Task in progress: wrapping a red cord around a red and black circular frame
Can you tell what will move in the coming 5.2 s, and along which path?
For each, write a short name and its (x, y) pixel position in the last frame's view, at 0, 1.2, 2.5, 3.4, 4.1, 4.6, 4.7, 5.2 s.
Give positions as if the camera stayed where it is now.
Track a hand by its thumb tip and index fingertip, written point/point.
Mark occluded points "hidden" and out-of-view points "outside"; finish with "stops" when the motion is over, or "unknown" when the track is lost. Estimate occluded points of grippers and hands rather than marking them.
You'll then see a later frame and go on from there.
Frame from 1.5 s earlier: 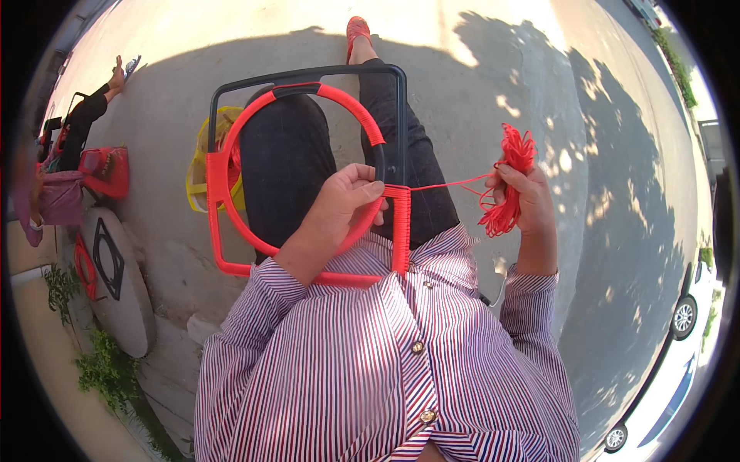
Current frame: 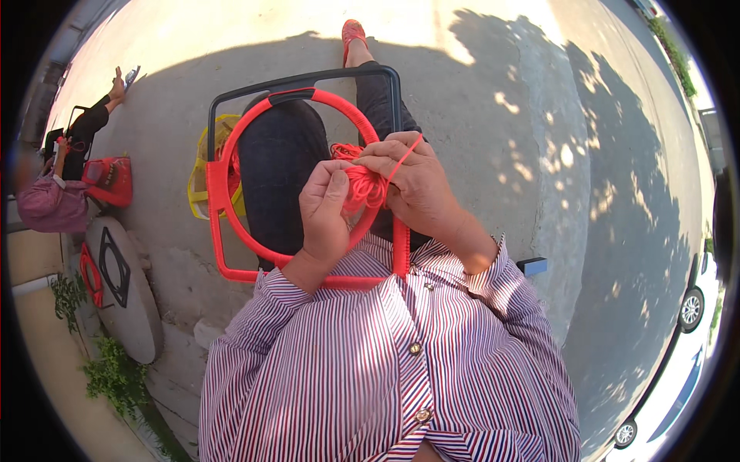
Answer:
bundle of red cord: (363, 180) (565, 202) (479, 179) (467, 176) (449, 191) (408, 264) (443, 269) (393, 181)
left hand: (333, 168)/(352, 170) (349, 157)/(386, 165) (363, 180)/(379, 181) (373, 176)/(380, 166) (378, 187)/(378, 179) (380, 180)/(368, 163) (359, 167)/(365, 161) (346, 162)/(359, 161)
right hand: (376, 173)/(373, 154) (574, 183)/(569, 175) (474, 178)/(475, 163) (493, 185)/(482, 171) (444, 182)/(441, 169) (432, 287)/(404, 255) (451, 257)/(427, 234) (420, 170)/(415, 147)

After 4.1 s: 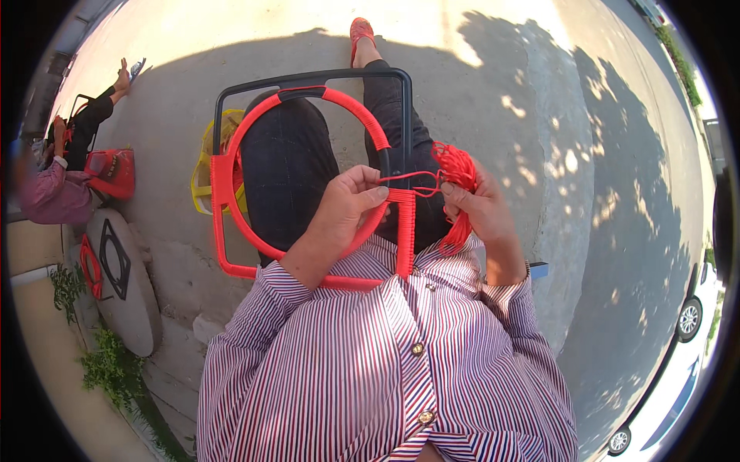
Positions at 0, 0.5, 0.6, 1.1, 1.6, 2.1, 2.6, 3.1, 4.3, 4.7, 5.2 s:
bundle of red cord: (458, 194) (418, 267) (452, 274) (401, 182) (417, 180) (590, 184) (464, 181) (463, 217) (429, 196) stops
left hand: (387, 187)/(387, 179) (389, 180)/(376, 161) (368, 166)/(374, 160) (355, 160)/(368, 159) (358, 169)/(372, 172) (367, 165)/(377, 151) (374, 178)/(394, 174) (371, 187)/(387, 187) (378, 199)/(404, 189) (379, 197)/(404, 186) (378, 191)/(406, 183)
right hand: (454, 184)/(451, 172) (442, 292)/(414, 258) (461, 261)/(437, 237) (429, 172)/(425, 148) (439, 214)/(434, 190) (610, 176)/(599, 167) (444, 181)/(446, 185) (451, 216)/(452, 219) (411, 190)/(403, 187) stops

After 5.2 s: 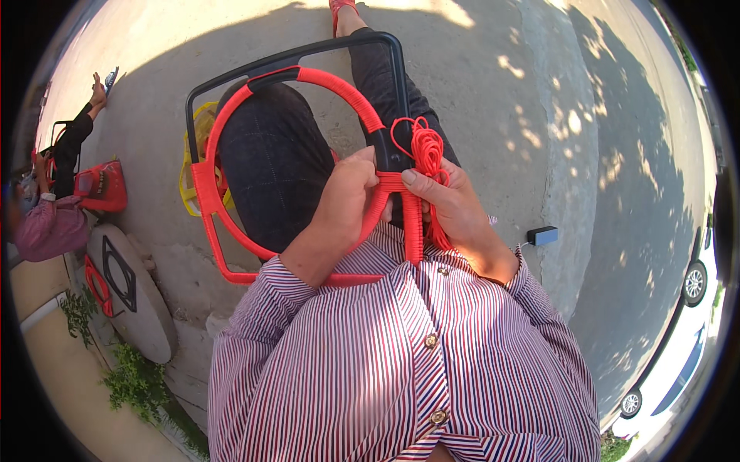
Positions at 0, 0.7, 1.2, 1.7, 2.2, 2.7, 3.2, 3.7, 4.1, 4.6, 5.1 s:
bundle of red cord: (430, 177) (435, 176) (433, 178) (424, 178) (505, 155) (377, 135) (437, 154) (542, 167) (484, 185) (626, 190) (432, 188)
left hand: (374, 175)/(404, 163) (374, 173)/(394, 172) (363, 173)/(386, 167) (367, 182)/(387, 175) (365, 178)/(383, 173) (355, 158)/(356, 144) (372, 165)/(377, 151) (380, 172)/(382, 161) (380, 177)/(379, 168) (348, 141)/(374, 146) (355, 150)/(376, 151)
right hand: (408, 171)/(401, 169) (417, 170)/(413, 172) (415, 179)/(418, 185) (401, 182)/(394, 179) (493, 138)/(487, 135) (401, 143)/(397, 110) (446, 168)/(439, 154) (542, 152)/(526, 128) (465, 185)/(469, 178) (642, 175)/(634, 157) (411, 178)/(407, 150)

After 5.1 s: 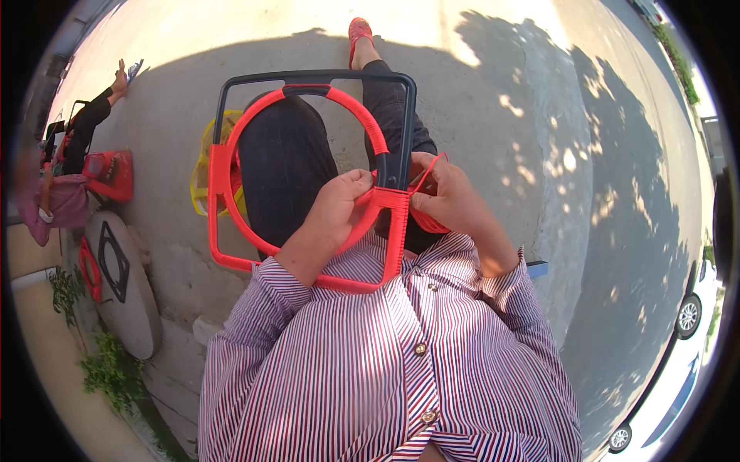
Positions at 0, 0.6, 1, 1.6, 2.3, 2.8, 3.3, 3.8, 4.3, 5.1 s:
bundle of red cord: (428, 208) (441, 193) (579, 203) (498, 204) (467, 150) (361, 140) (500, 208) (428, 193) (536, 177) (394, 177)
left hand: (362, 168)/(380, 171) (340, 161)/(355, 161) (357, 153)/(388, 159) (369, 183)/(388, 185) (349, 165)/(366, 159) (376, 184)/(379, 168) (376, 179)/(383, 169) (380, 186)/(384, 180) (381, 185)/(382, 173) (348, 161)/(361, 161)
right hand: (410, 197)/(409, 172) (466, 188)/(454, 173) (588, 184)/(583, 181) (488, 199)/(488, 211) (461, 162)/(458, 140) (409, 186)/(411, 168) (544, 207)/(534, 182) (425, 185)/(423, 168) (539, 160)/(536, 152) (410, 170)/(411, 135)

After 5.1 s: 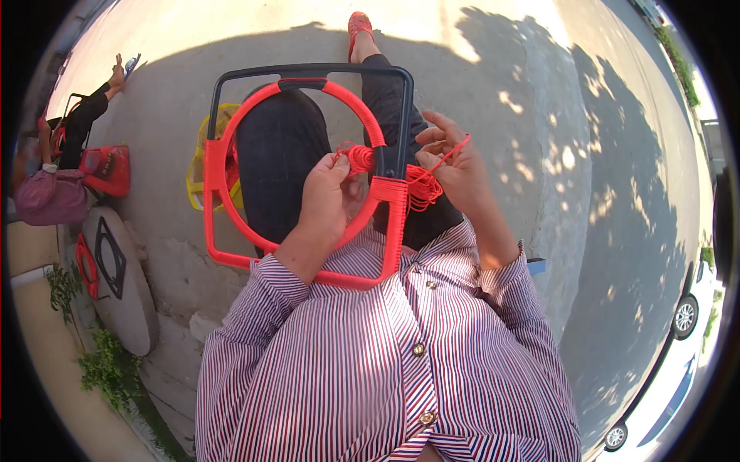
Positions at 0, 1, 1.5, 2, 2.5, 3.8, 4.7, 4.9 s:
bundle of red cord: (393, 172) (508, 178) (476, 195) (461, 197) (529, 205) (429, 162) (467, 201) (539, 194)
left hand: (346, 155)/(360, 155) (365, 157)/(392, 156) (368, 173)/(392, 171) (367, 176)/(387, 176) (353, 180)/(378, 173) (379, 179)/(388, 170) (387, 189)/(386, 186) (384, 181)/(384, 180)
right hand: (409, 164)/(411, 129) (530, 157)/(518, 145) (466, 168)/(460, 164) (446, 185)/(446, 166) (539, 187)/(534, 188) (453, 178)/(442, 166) (452, 190)/(457, 172) (542, 171)/(537, 161)

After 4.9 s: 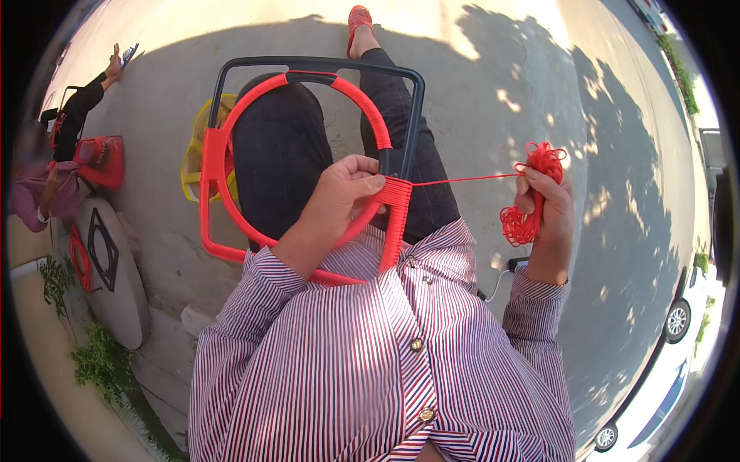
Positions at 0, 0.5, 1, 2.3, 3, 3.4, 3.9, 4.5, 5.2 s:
bundle of red cord: (535, 193) (450, 237) (360, 162) (479, 186) (431, 182) (416, 192) (425, 193) stops
left hand: (380, 175)/(380, 174) (361, 148)/(383, 154) (344, 153)/(355, 150) (366, 168)/(389, 161) (375, 182)/(375, 190) (373, 189)/(372, 196) (364, 198)/(380, 196) (367, 199)/(379, 196) (372, 187)/(386, 187)
right hand: (539, 170)/(535, 159) (468, 234)/(458, 209) (403, 166)/(412, 136) (454, 175)/(451, 176) (410, 180)/(408, 181) (398, 200)/(398, 190) (403, 204)/(399, 191) (402, 211)/(392, 185) (404, 205)/(409, 199)

